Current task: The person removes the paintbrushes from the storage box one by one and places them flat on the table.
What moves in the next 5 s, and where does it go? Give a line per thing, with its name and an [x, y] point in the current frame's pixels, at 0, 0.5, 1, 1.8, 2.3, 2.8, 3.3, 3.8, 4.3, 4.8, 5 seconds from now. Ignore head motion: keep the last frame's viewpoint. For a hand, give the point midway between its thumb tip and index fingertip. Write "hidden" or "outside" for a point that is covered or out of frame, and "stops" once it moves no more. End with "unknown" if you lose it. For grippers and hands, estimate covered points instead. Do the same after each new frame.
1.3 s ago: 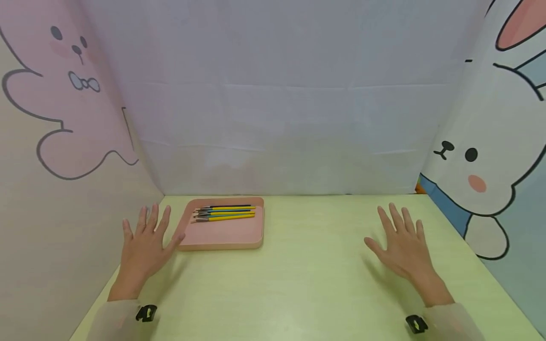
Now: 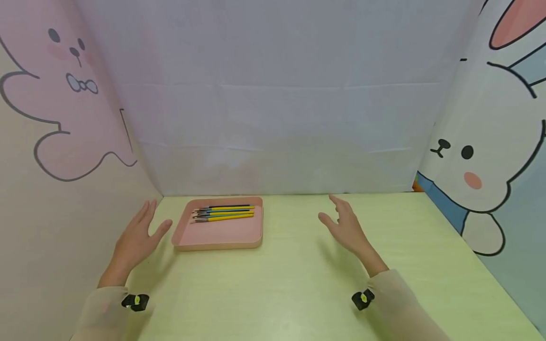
pink plastic tray: [219, 224] [219, 224] [219, 224] [219, 224] [220, 223] [222, 225] [227, 227] [237, 228] [250, 232] [266, 234] [272, 236]
yellow paintbrush: [223, 218] [223, 218] [223, 218] [223, 218] [223, 217] [226, 218] [230, 219] [239, 222] [251, 224] [265, 227] [270, 229]
left hand: [161, 210] [162, 212] [168, 215] [177, 224] [176, 228] [180, 230] [185, 232] [195, 234] [208, 237] [223, 239] [228, 241]
right hand: [324, 204] [299, 207] [278, 213] [261, 222] [259, 226] [262, 228] [269, 229] [278, 230] [292, 233] [308, 237] [314, 238]

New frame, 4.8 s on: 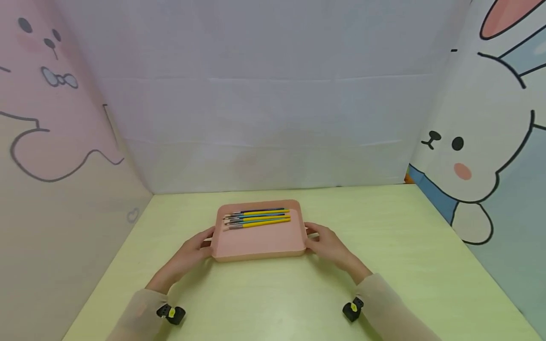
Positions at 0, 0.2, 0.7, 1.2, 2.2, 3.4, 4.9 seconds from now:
pink plastic tray: [259, 231] [265, 232] [277, 236] [284, 238] [289, 243] stops
yellow paintbrush: [258, 224] [263, 225] [274, 229] [280, 232] [286, 236] stops
left hand: [215, 237] [221, 238] [230, 241] [237, 244] [241, 247] [245, 244] [247, 248]
right hand: [301, 232] [307, 233] [320, 239] [328, 242] [335, 247] [321, 221] [282, 222]

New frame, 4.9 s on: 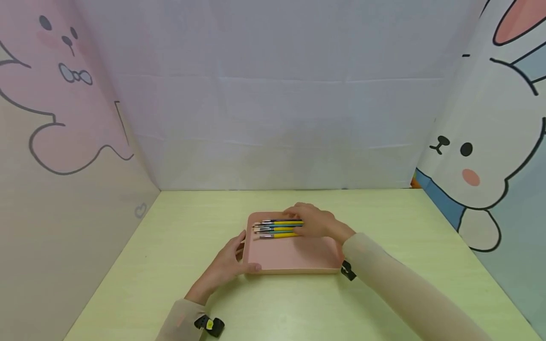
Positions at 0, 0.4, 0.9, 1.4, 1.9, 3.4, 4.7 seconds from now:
yellow paintbrush: [290, 235] [290, 235] [289, 235] [290, 236] [291, 237] [353, 216] [375, 224]
right hand: [287, 222] [286, 228] [286, 234] [288, 237] [289, 235] [353, 216] [373, 223]

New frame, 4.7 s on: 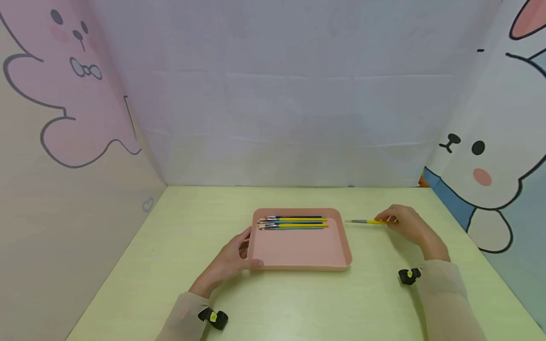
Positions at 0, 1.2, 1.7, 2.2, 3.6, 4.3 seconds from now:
right hand: [380, 222] [377, 228] [378, 225] [369, 217] [317, 222] [290, 229]

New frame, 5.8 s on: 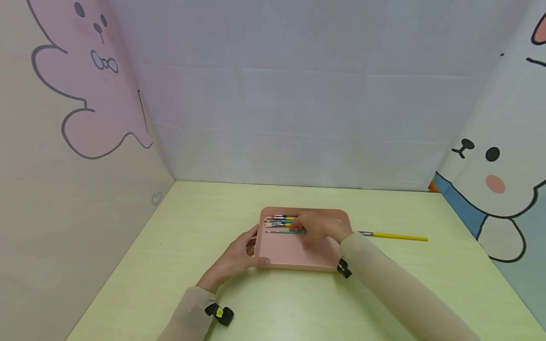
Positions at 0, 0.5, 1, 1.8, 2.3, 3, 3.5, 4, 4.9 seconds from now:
thin teal paintbrush: [299, 233] [297, 237] [298, 239] [321, 227] [345, 226] [368, 232] [381, 235] [383, 240] [380, 243]
right hand: [296, 235] [297, 236] [300, 236] [325, 226] [346, 225] [372, 234] [383, 237] [387, 239] [389, 242]

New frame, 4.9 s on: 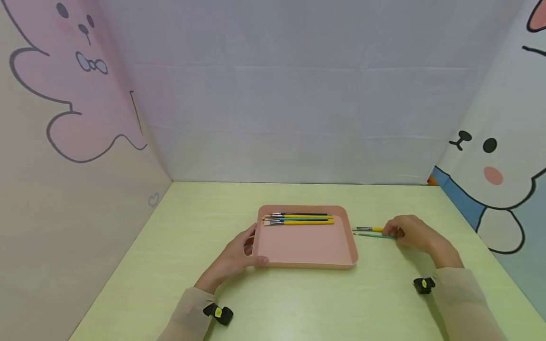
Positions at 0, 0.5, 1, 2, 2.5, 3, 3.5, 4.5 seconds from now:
thin teal paintbrush: [390, 237] [389, 234] [372, 233] stops
right hand: [390, 237] [389, 235] [385, 230] [367, 224] [358, 226] [341, 219] [321, 210] [295, 219]

